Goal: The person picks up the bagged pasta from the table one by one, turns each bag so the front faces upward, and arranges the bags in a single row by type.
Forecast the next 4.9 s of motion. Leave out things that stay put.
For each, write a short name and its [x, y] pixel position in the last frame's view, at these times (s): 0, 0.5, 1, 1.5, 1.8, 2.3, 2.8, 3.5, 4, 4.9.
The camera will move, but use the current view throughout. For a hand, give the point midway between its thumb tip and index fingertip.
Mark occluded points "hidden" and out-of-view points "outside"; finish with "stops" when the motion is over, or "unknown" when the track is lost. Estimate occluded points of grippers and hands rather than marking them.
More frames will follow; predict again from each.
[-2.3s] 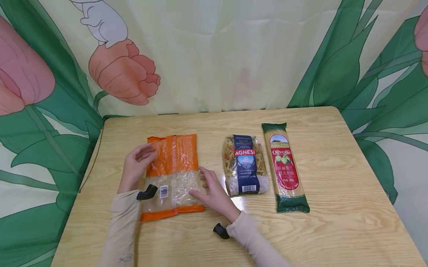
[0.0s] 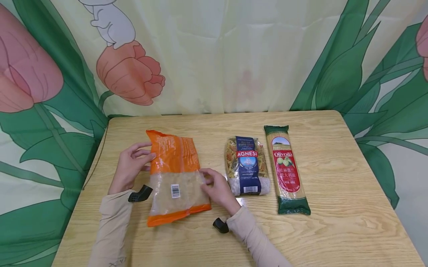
orange and clear pasta bag: [176, 177] [176, 176] [178, 173] [183, 173] [187, 170] [190, 167] stops
left hand: [156, 149] [158, 143] [166, 140] [175, 139] [179, 140] [177, 143] [176, 152] [177, 150] [168, 146] [161, 142]
right hand: [201, 179] [195, 178] [189, 174] [188, 171] [191, 171] [197, 170] [201, 171] [203, 170] [207, 167] [208, 176]

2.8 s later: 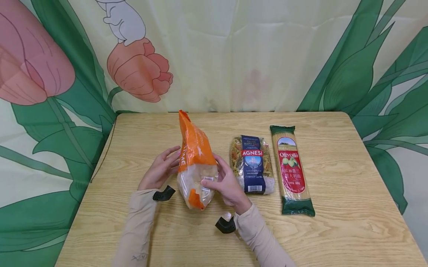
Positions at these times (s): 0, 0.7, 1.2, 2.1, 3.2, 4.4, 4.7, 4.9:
orange and clear pasta bag: [197, 163] [196, 163] [192, 160] [195, 162] [195, 164] [187, 164] [181, 163] [178, 164]
left hand: [182, 149] [183, 147] [174, 143] [168, 138] [166, 140] [156, 137] [152, 135] [150, 135]
right hand: [206, 168] [208, 168] [212, 165] [213, 174] [216, 173] [212, 181] [206, 180] [202, 181]

